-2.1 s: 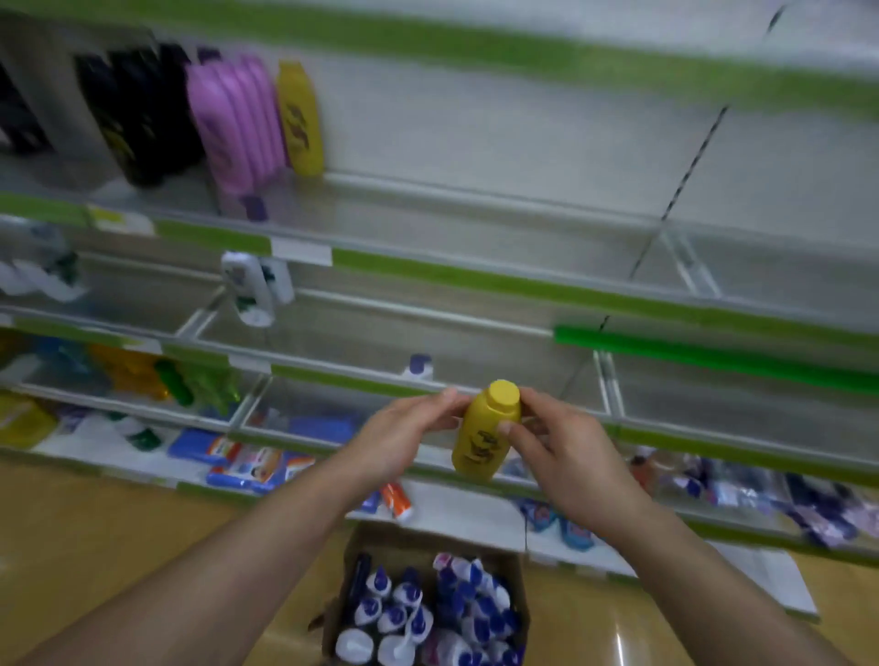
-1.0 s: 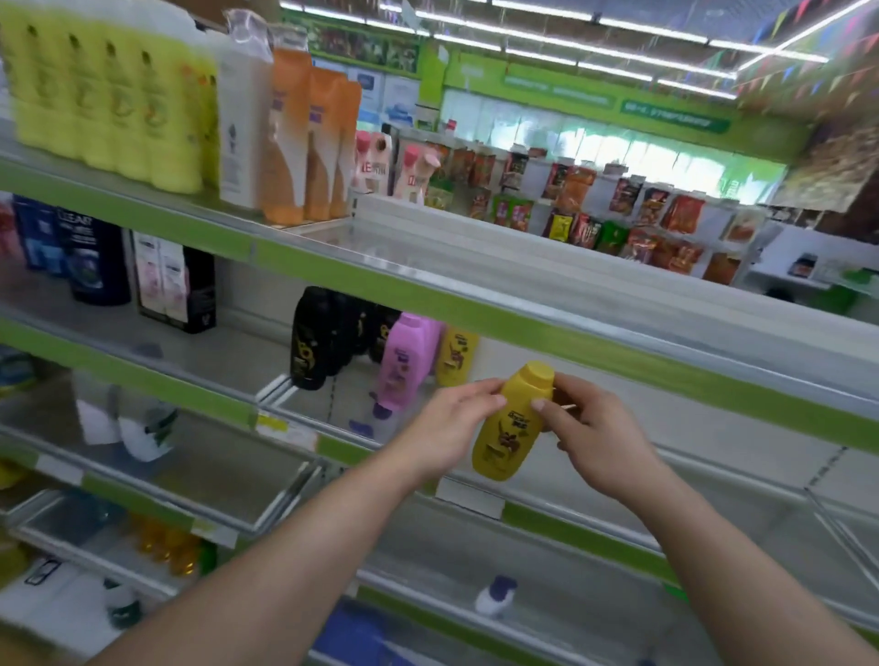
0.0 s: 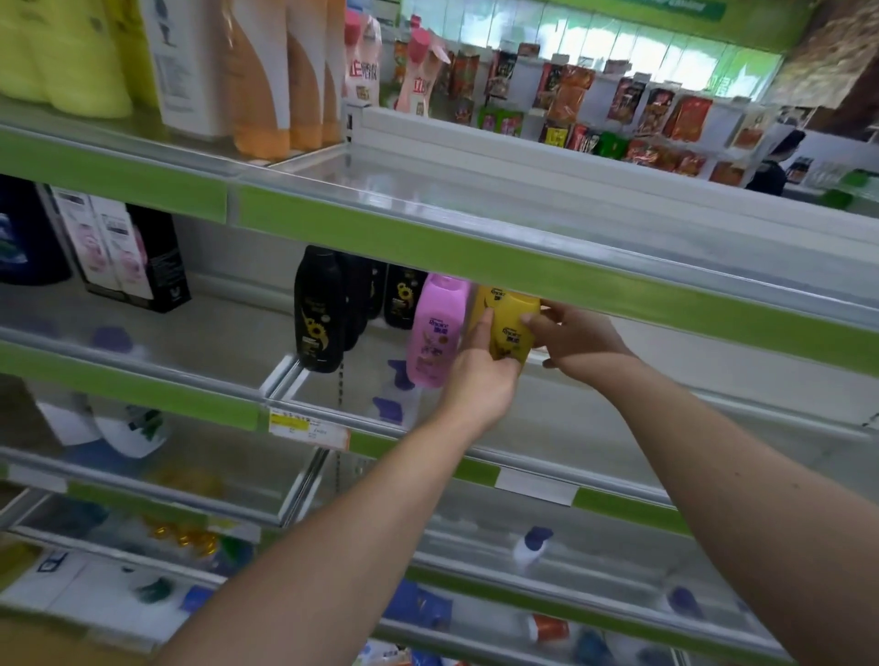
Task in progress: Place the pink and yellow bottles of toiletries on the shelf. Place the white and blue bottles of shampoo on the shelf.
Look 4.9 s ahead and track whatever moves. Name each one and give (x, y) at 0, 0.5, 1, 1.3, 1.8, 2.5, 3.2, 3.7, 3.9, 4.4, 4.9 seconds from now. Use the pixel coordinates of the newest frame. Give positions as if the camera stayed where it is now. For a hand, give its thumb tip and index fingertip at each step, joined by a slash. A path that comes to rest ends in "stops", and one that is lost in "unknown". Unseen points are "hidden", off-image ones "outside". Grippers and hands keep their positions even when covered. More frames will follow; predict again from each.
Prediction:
yellow shampoo bottle: (512, 327) (505, 327) (498, 318) stops
left hand: (512, 356)/(489, 302) (514, 369)/(472, 332) (500, 360)/(465, 320) (502, 361)/(465, 319) (508, 370)/(472, 332) (597, 571)/(559, 529) outside outside outside outside outside
right hand: (518, 311)/(521, 333) (502, 356)/(510, 349) (492, 340)/(506, 334) (491, 338)/(507, 334) (533, 351)/(537, 356) (732, 568)/(717, 548) outside outside outside outside outside

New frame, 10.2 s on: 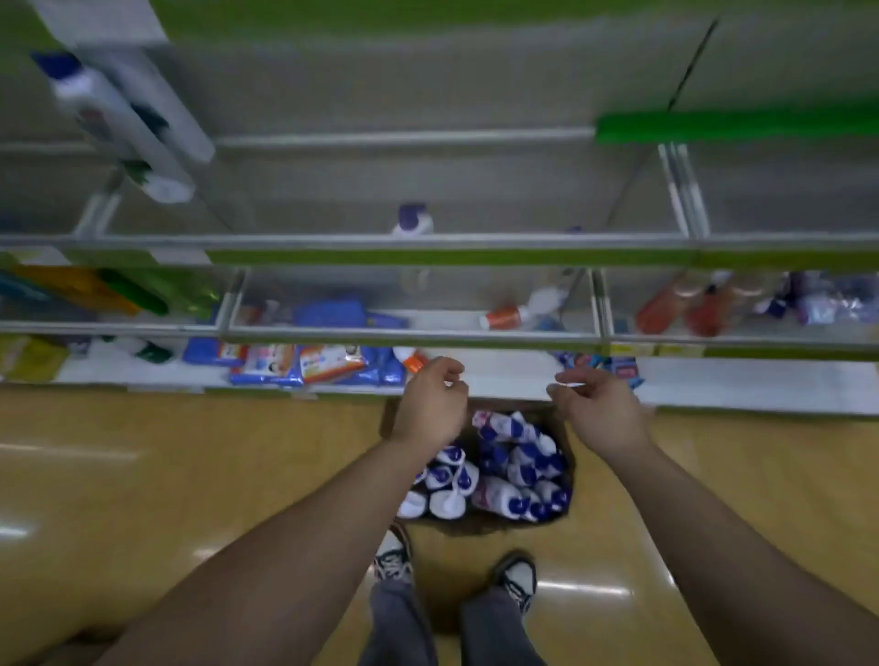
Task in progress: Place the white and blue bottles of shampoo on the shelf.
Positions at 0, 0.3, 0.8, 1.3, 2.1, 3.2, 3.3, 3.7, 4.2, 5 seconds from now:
white shampoo bottle with blue cap: hidden (499, 451) (499, 451) (502, 444) (623, 359) outside outside outside outside outside
left hand: (460, 383)/(467, 374) (463, 429)/(466, 426) (488, 426)/(492, 426) (489, 439)/(501, 431) (574, 375)/(600, 328) outside outside outside outside outside
right hand: (549, 385)/(551, 381) (527, 441)/(527, 439) (504, 460)/(509, 447) (505, 452)/(509, 436) (629, 342)/(633, 309) outside outside outside outside outside

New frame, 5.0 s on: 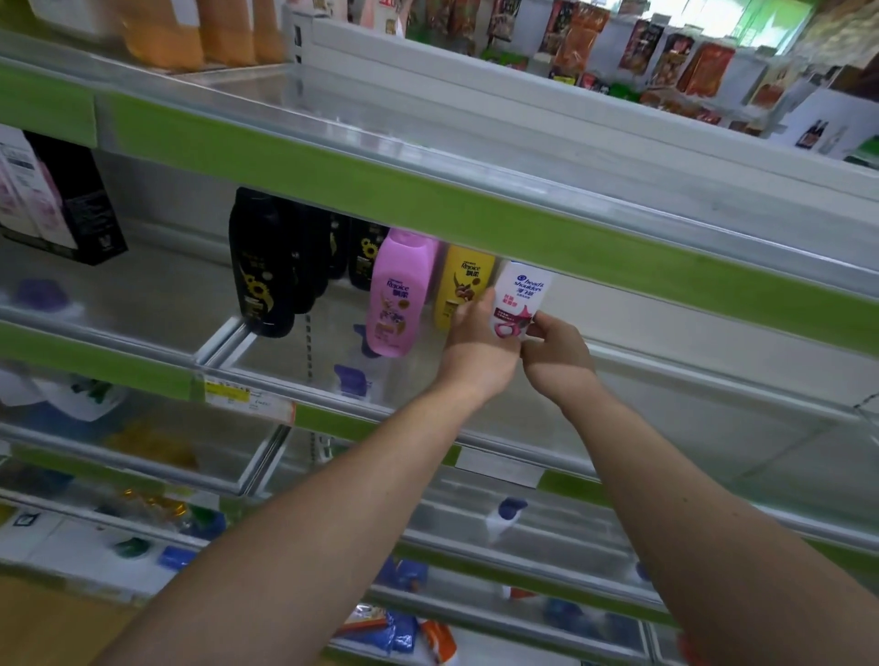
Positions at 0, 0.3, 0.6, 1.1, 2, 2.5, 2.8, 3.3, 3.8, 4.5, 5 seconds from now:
white shampoo bottle with blue cap: hidden hidden hidden hidden outside outside outside outside outside outside (690, 408)
left hand: (520, 331)/(502, 295) (502, 331)/(491, 291) (542, 390)/(542, 349) outside outside outside outside outside outside outside (642, 419)/(665, 341)
right hand: (524, 350)/(507, 325) (547, 364)/(545, 329) (652, 425)/(646, 406) outside outside outside outside outside outside outside (717, 372)/(688, 383)

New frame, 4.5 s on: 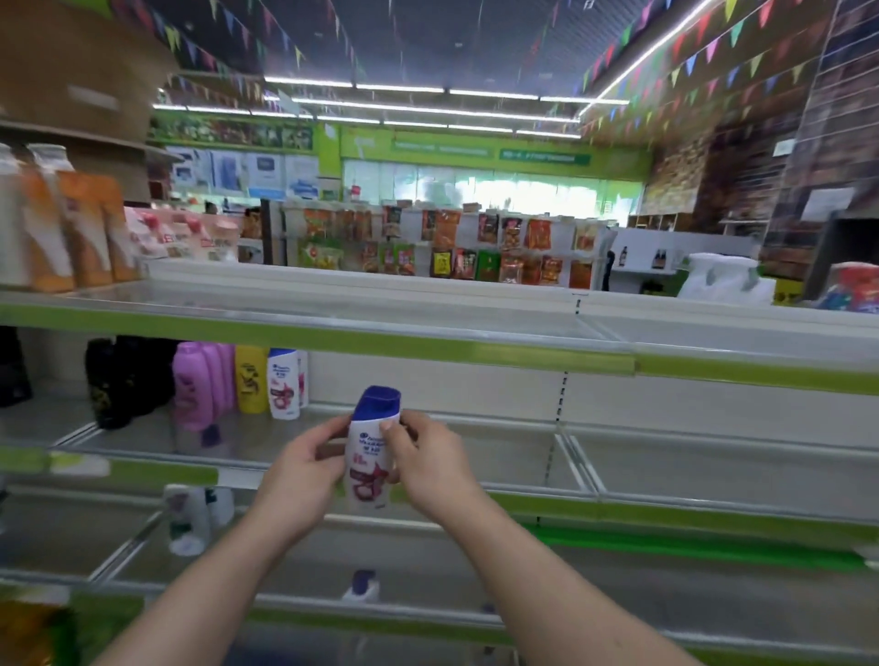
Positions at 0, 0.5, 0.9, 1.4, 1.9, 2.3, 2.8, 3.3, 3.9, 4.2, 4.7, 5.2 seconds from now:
white shampoo bottle with blue cap: (371, 448) (295, 398) (275, 393) (277, 389) (277, 388) stops
left hand: (351, 459)/(362, 412) (261, 404)/(274, 366) (240, 400)/(255, 367) (243, 394)/(252, 373) (244, 396)/(253, 371) (249, 401)/(257, 372) (252, 401)/(256, 379) (309, 568)/(312, 558) outside outside outside outside
right hand: (386, 418)/(381, 435) (299, 376)/(293, 385) (276, 369)/(282, 378) (270, 365)/(275, 385) (274, 365)/(268, 384) (268, 363)/(274, 385) (264, 373)/(285, 388) (367, 549)/(362, 570) outside outside outside outside

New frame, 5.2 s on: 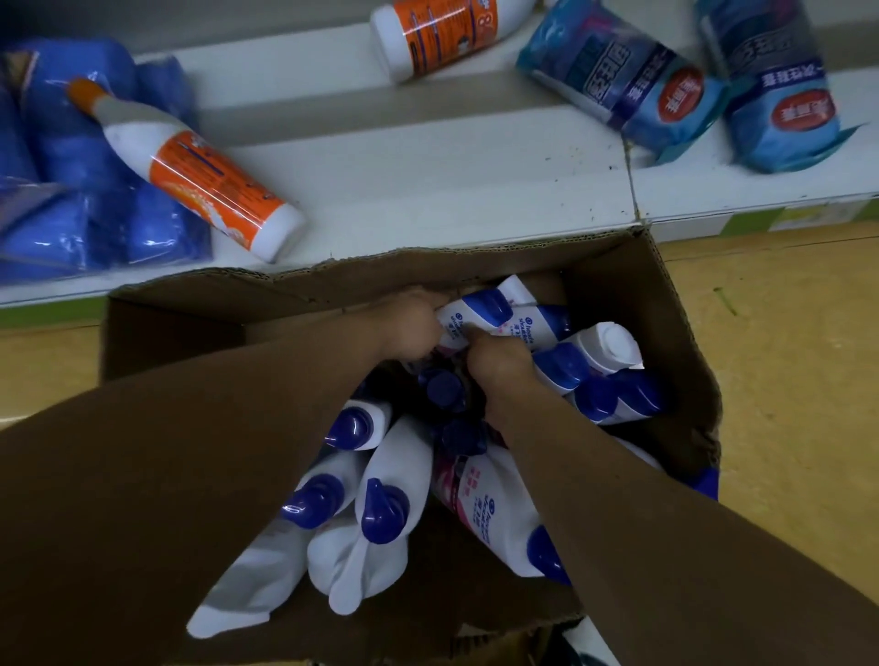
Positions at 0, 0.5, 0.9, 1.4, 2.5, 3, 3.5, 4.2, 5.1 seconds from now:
white shampoo bottle with blue cap: (466, 319) (486, 284) hidden hidden hidden hidden hidden hidden hidden
left hand: (439, 329)/(449, 326) (443, 318)/(461, 298) unknown
right hand: (464, 330)/(462, 347) (499, 292)/(482, 329) unknown

